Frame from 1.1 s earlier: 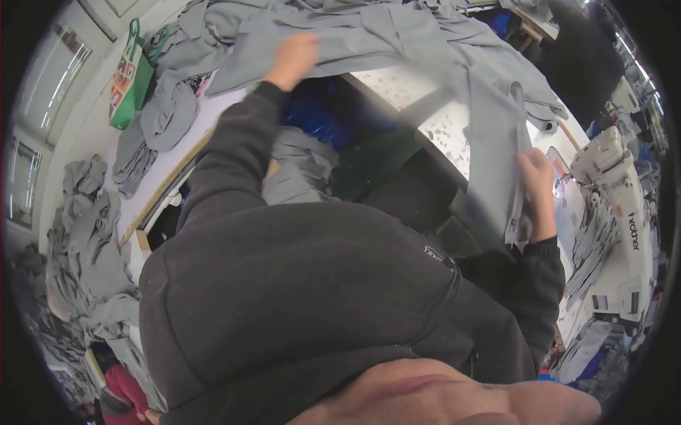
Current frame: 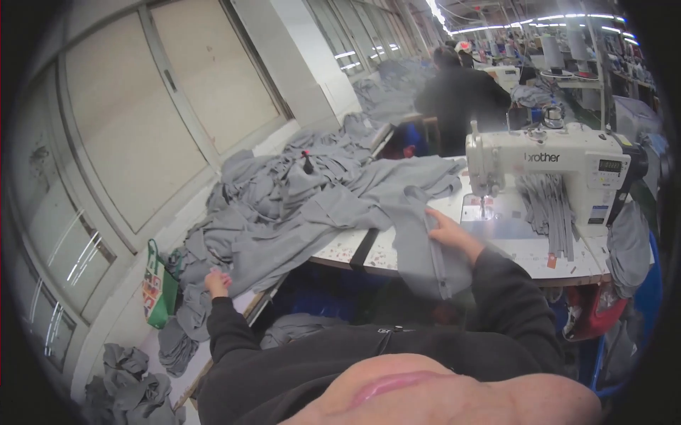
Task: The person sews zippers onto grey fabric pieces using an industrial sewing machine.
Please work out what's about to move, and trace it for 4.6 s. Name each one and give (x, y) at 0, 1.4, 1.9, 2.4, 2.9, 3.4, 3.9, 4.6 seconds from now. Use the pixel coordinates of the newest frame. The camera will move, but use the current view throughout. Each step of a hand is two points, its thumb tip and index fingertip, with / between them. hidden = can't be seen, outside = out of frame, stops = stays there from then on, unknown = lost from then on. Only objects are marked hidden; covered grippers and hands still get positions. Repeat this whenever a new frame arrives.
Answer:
grey fabric garment piece with zipper: (417, 228) (426, 247) (431, 250) (436, 241) (434, 244) (433, 250) (422, 255) (421, 266)
small dark red thread snips: (225, 279) (407, 236) (417, 237) hidden hidden hidden (409, 247) hidden
left hand: (211, 266)/(222, 270) (419, 238)/(422, 231) (425, 237)/(426, 238) (424, 241)/(414, 247) (419, 243)/(407, 251) (423, 246)/(410, 254) (423, 245)/(417, 250) (424, 247)/(420, 253)
right hand: (431, 232)/(425, 211) (434, 234)/(435, 233) (431, 237)/(432, 238) (430, 243)/(431, 246) (425, 247)/(425, 248) (428, 249)/(427, 249) (427, 244)/(428, 247) (423, 245)/(426, 249)

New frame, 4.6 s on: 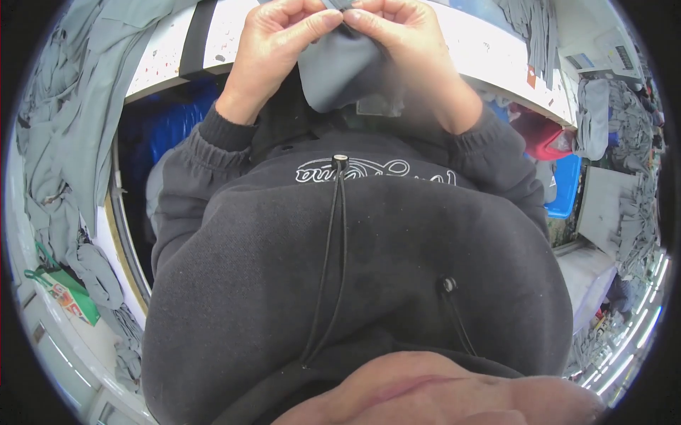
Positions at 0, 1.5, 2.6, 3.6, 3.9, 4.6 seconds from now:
grey fabric garment piece with zipper: (340, 58) (436, 50) (390, 4) (451, 70) (444, 39) outside
right hand: (340, 12)/(347, 22) (451, 16)/(451, 18) (419, 16)/(406, 10) (454, 25)/(445, 17) (466, 25)/(456, 18) outside

